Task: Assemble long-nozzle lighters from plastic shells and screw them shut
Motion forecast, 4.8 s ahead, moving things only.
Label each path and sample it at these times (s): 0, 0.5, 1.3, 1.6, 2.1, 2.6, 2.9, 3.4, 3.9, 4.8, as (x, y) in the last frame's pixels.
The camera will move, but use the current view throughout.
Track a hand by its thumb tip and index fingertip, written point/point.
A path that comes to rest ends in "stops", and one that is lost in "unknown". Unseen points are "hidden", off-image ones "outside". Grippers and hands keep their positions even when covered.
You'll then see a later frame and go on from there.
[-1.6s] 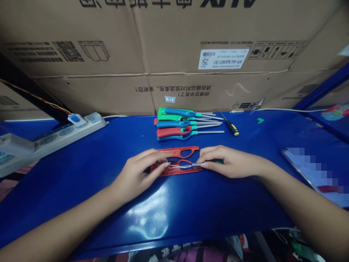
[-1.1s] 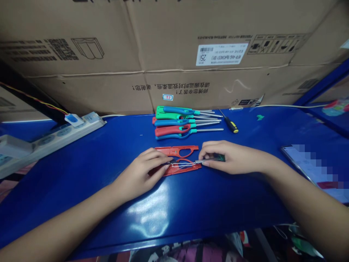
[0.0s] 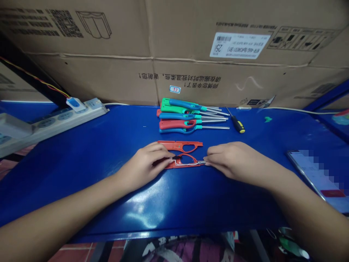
red lighter shell half: (175, 163) (174, 163) (174, 168) (174, 169) (174, 169) (175, 169) (175, 169) (175, 167) (174, 167) (180, 171)
metal nozzle with wires and igniter: (203, 162) (205, 161) (197, 167) (197, 167) (197, 167) (197, 168) (197, 167) (198, 167) (196, 169) (194, 169)
left hand: (171, 160)/(178, 158) (173, 160)/(178, 158) (175, 162)/(179, 159) (174, 163)/(179, 162) (174, 165)/(178, 164) (174, 165)/(179, 164) (175, 167)/(180, 165) (174, 165)/(180, 163) (173, 165)/(179, 164) (178, 179)/(183, 168)
right hand: (209, 162)/(212, 168) (204, 163)/(194, 156) (191, 170)/(189, 170) (189, 173)/(191, 170) (190, 171)/(189, 170) (189, 172)/(191, 170) (189, 171)/(191, 169) (190, 171)/(192, 169) (193, 176)/(193, 174) (191, 167)/(189, 166)

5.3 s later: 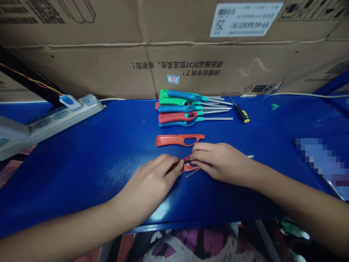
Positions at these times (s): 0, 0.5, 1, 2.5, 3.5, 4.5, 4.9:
red lighter shell half: (185, 166) (180, 164) (180, 165) (179, 160) stops
metal nozzle with wires and igniter: (195, 167) (204, 166) (200, 165) (196, 161) (218, 160) (216, 157) (216, 156)
green plastic trigger: (275, 106) (275, 106) (275, 106) (275, 106) (253, 101) (223, 126) (205, 133)
left hand: (178, 176)/(184, 166) (175, 176)/(187, 167) (175, 176)/(191, 167) (177, 171)/(192, 163) (172, 167)/(187, 163) (172, 170)/(184, 162) (176, 167)/(185, 158)
right hand: (195, 162)/(194, 164) (203, 167)/(205, 168) (202, 166)/(204, 166) (201, 161)/(198, 162) (252, 105)/(248, 99) (226, 131)/(229, 131) (209, 138)/(212, 138)

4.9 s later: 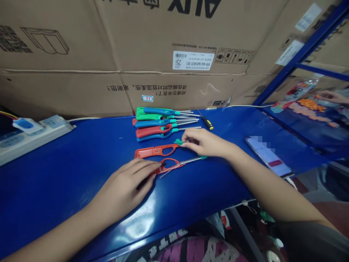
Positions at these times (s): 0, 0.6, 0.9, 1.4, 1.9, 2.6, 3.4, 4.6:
red lighter shell half: (159, 168) (158, 169) (154, 171) (155, 171) (155, 172) (155, 172) (156, 174) (152, 183)
metal nozzle with wires and igniter: (189, 161) (180, 164) (177, 165) (174, 167) (175, 168) (175, 168) (180, 167) (184, 163)
green plastic trigger: (178, 142) (168, 157) (167, 160) (167, 164) (166, 165) (165, 166) (165, 172) (163, 174)
left hand: (155, 177)/(163, 167) (158, 175)/(162, 165) (158, 174)/(162, 164) (157, 174)/(162, 166) (157, 175)/(162, 166) (158, 174)/(162, 166) (162, 177)/(163, 174) (158, 194)/(163, 172)
right hand: (183, 146)/(185, 146) (176, 158)/(174, 159) (175, 160)/(174, 163) (176, 163)/(175, 166) (175, 166)/(176, 169) (175, 168)/(175, 173) (170, 174)/(163, 169) (214, 115)/(211, 108)

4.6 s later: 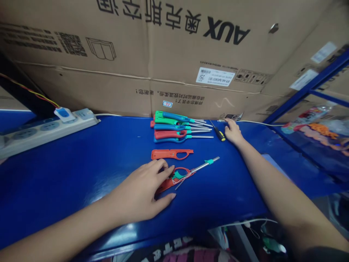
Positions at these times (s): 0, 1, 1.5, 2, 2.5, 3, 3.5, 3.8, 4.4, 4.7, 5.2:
red lighter shell half: (168, 183) (173, 172) (171, 171) (171, 171) (173, 171) (175, 170) stops
metal nozzle with wires and igniter: (198, 168) (204, 165) (200, 166) (200, 166) (200, 166) (224, 160) (202, 165) (199, 164) stops
green plastic trigger: (178, 175) (184, 167) stops
clear gas tank with valve: hidden (226, 126) (194, 143) (177, 167) (179, 169) (171, 160) (172, 163) (173, 165) (176, 170) stops
left hand: (173, 194)/(177, 174) (171, 176)/(181, 167) (176, 173)/(180, 158) (176, 172)/(180, 168) (176, 175)/(182, 169) (170, 163)/(172, 164) (171, 165)/(174, 164) (170, 167)/(175, 167) (173, 173)/(179, 173) stops
right hand: (225, 127)/(223, 119) (222, 128)/(223, 124) (187, 148)/(191, 145) (182, 167)/(180, 161) (184, 170)/(181, 169) (188, 175)/(185, 173) (185, 166)/(187, 165) (184, 166)/(183, 168) (185, 168)/(182, 170) (185, 168)/(183, 170) (182, 170)/(183, 174)

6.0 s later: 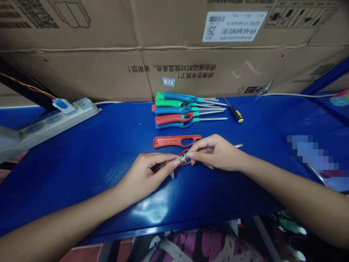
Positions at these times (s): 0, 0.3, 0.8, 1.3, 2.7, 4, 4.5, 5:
metal nozzle with wires and igniter: (207, 151) (207, 151) (207, 151) (205, 155) (205, 156) (204, 156) (198, 157) (196, 159)
clear gas tank with valve: (181, 159) (181, 159) (180, 159) (178, 159) (173, 164) (177, 160) hidden hidden
left hand: (179, 163)/(184, 162) (179, 163)/(185, 161) (178, 163)/(182, 167) (173, 162)/(181, 158) (173, 167)/(172, 165) (174, 173)/(186, 163) (169, 166)/(185, 160) (170, 165)/(184, 161)
right hand: (186, 156)/(186, 161) (185, 157)/(185, 160) (186, 157)/(189, 160) (186, 152)/(187, 153) (192, 173)/(177, 163) (196, 157)/(194, 161) stops

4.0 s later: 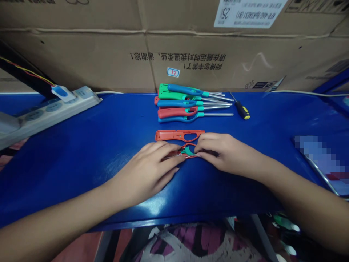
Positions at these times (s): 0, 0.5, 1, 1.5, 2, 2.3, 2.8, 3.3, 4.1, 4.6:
red lighter shell half: (179, 135) (179, 135) (179, 135) (179, 135) (182, 135) (183, 127) (183, 141) (182, 150) (180, 152) (178, 147)
metal nozzle with wires and igniter: (207, 152) (201, 153) (198, 155) (200, 154) (211, 153) (216, 152) (216, 152) (227, 150) (244, 147) (245, 138)
left hand: (176, 167)/(188, 158) (170, 160)/(187, 155) (171, 159)/(186, 156) (172, 160)/(188, 157) (177, 162)/(188, 156) (168, 148)/(178, 134) (169, 150)/(178, 140) (169, 158)/(176, 148) (168, 161)/(171, 152) (173, 157)/(173, 151)
right hand: (199, 153)/(196, 157) (198, 152)/(196, 157) (197, 154)/(195, 157) (196, 156)/(196, 158) (201, 139)/(197, 139) (203, 131)/(204, 131) (200, 143)/(192, 134) (193, 158)/(188, 145) (191, 158)/(187, 146) (194, 150)/(193, 146)

